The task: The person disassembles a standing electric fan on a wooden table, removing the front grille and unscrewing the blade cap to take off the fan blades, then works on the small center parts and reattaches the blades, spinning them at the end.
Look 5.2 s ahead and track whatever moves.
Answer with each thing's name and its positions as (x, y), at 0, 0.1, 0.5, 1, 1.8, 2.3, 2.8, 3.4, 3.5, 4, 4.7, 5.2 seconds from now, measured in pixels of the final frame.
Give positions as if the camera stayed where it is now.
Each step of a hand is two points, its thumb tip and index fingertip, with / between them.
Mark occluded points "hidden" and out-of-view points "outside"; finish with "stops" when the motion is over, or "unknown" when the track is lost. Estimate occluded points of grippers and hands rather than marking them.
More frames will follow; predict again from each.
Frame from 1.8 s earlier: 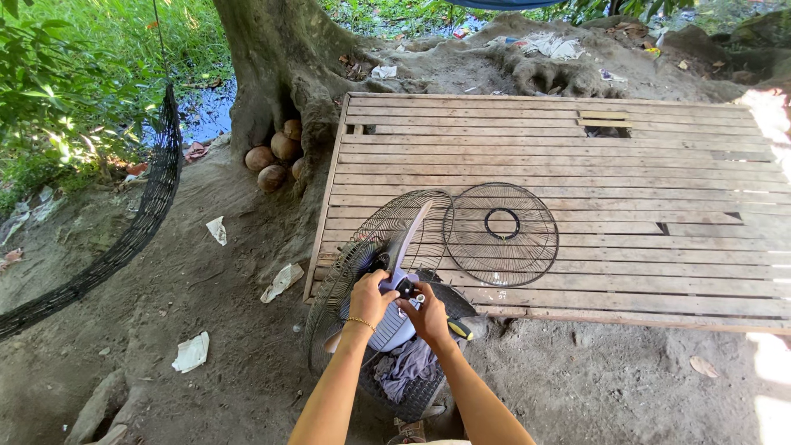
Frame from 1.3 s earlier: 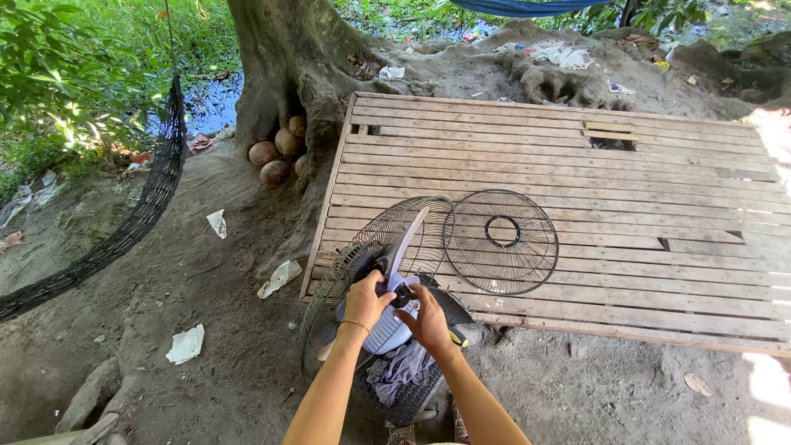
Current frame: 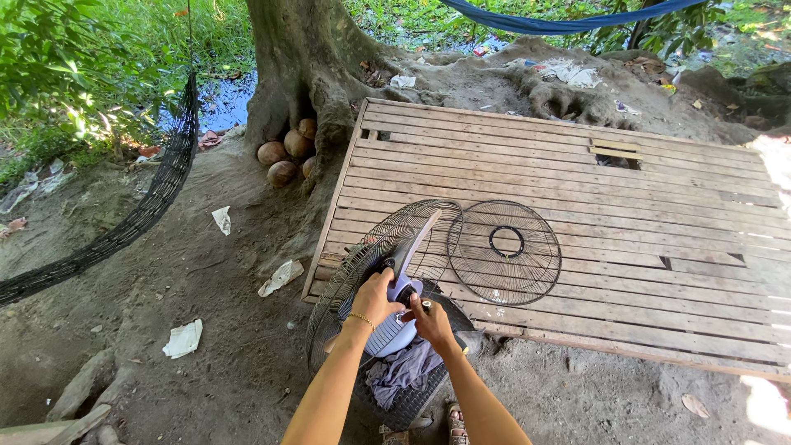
right hand: (410, 291)/(405, 308) (411, 290)/(404, 310) (398, 312)/(412, 287) (412, 283)/(396, 312) (409, 289)/(408, 291) (405, 295)/(414, 281) (398, 306)/(407, 286) (396, 299)/(410, 287) (393, 304)/(407, 292) (398, 297)/(408, 293) (404, 283)/(407, 289) (399, 302)/(413, 279)

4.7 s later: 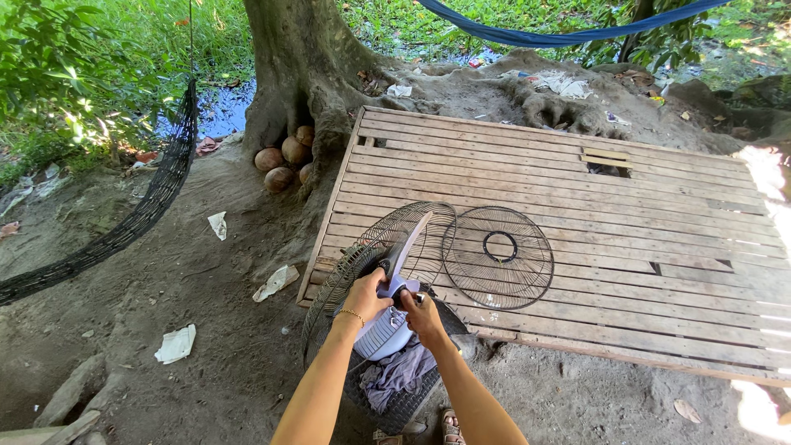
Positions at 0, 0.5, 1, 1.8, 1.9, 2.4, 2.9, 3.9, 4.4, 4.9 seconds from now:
right hand: (399, 287)/(401, 293) (394, 305)/(408, 283) (401, 300)/(416, 278) (400, 285)/(400, 296) (399, 289)/(404, 293) (432, 280)/(409, 299) (412, 274)/(395, 302) (430, 275)/(411, 296) (414, 276)/(399, 298) (405, 281)/(406, 291)

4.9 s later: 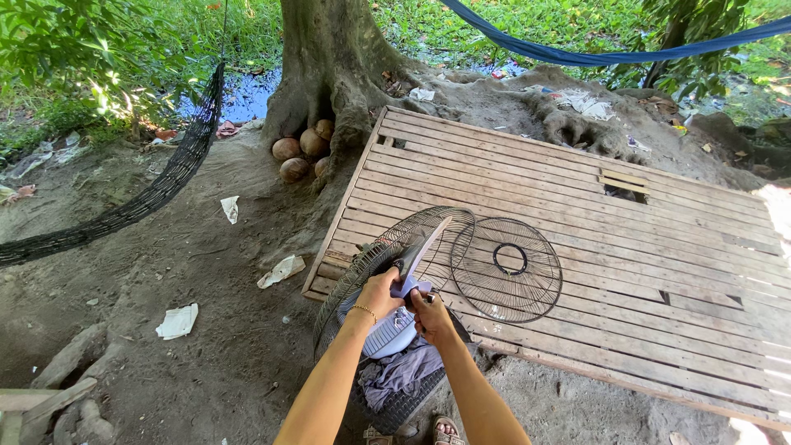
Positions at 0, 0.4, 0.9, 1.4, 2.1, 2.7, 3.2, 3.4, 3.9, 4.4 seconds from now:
right hand: (411, 284)/(410, 294) (401, 295)/(416, 286) (442, 283)/(418, 302) (416, 281)/(406, 300) (405, 291)/(418, 291) (429, 277)/(405, 298) (414, 283)/(404, 302) (413, 283)/(407, 299) (402, 294)/(415, 293) (428, 281)/(404, 303)

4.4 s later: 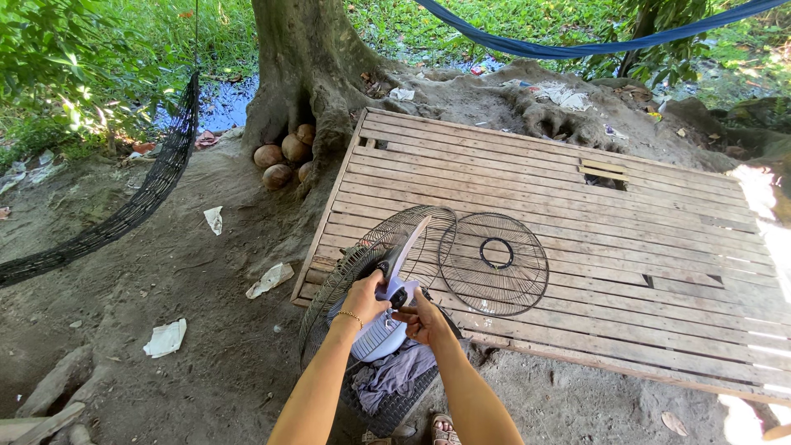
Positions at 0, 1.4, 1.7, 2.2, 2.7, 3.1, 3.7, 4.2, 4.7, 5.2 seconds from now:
small silver metal bushing: hidden (417, 302) (418, 300) (419, 298) (417, 300) (415, 302) (412, 304) (392, 324) (417, 298) (422, 298)
left hand: (389, 305)/(382, 283) (398, 295)/(391, 277) (399, 292)/(391, 281) (400, 296)/(390, 290) (392, 303)/(387, 287) (396, 298)/(391, 285) stops
right hand: (418, 280)/(396, 304) (400, 283)/(396, 297) (411, 280)/(392, 301) (395, 293)/(403, 292) (413, 282)/(395, 306) (407, 280)/(395, 301) (392, 305)/(409, 288) (410, 282)/(394, 302) (392, 299)/(406, 298) (417, 289)/(400, 310)

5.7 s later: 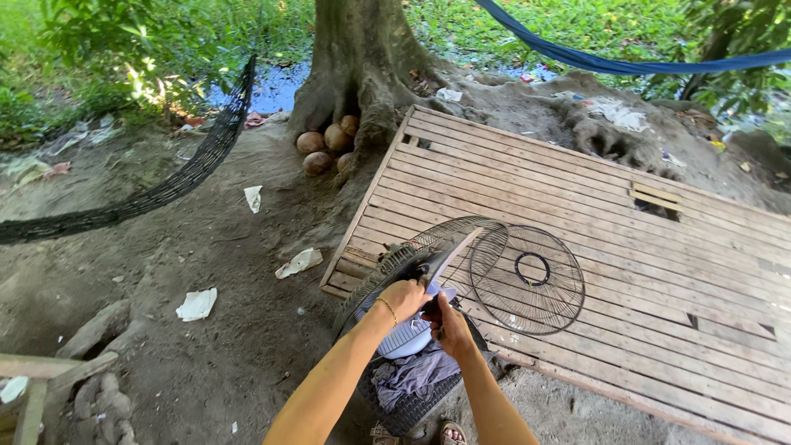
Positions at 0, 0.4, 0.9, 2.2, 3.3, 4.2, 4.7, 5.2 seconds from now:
small silver metal bushing: (453, 306) (457, 306) (386, 387) (445, 303) stops
left hand: (433, 296)/(423, 277) (435, 295)/(424, 278) (434, 299)/(428, 278) (427, 292)/(418, 275) (420, 293)/(410, 288) (417, 293)/(410, 283) (418, 295)/(409, 287) (426, 296)/(416, 290)
right hand: (441, 287)/(426, 305) (449, 288)/(451, 289) (382, 387)/(341, 379) (423, 293)/(436, 302) (417, 294)/(428, 304) (430, 282)/(418, 296) (413, 300)/(432, 305) (446, 287)/(422, 306)

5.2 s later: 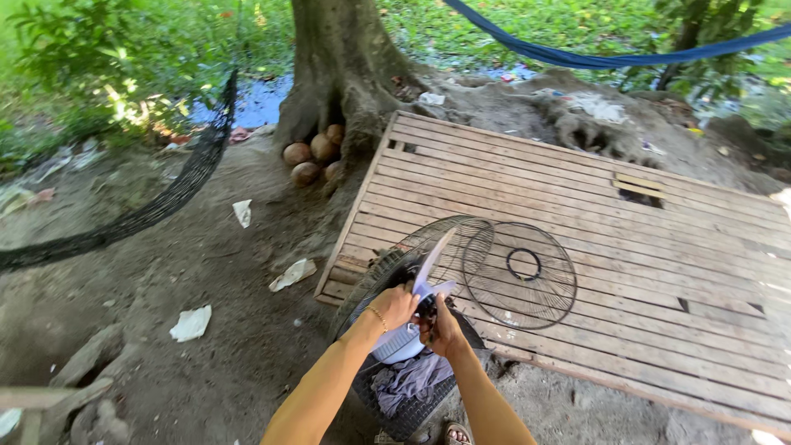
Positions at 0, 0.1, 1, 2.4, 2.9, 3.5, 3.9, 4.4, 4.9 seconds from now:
black blade cap: (428, 305) (428, 304) (431, 305) (414, 314) (414, 312) (424, 313) stops
right hand: (440, 288)/(418, 308) (441, 281)/(417, 302) (423, 289)/(428, 298) (436, 290)/(406, 310) (434, 288)/(411, 305) (436, 290)/(429, 304) (430, 296)/(432, 298) (437, 290)/(419, 307) (437, 294)/(412, 308)

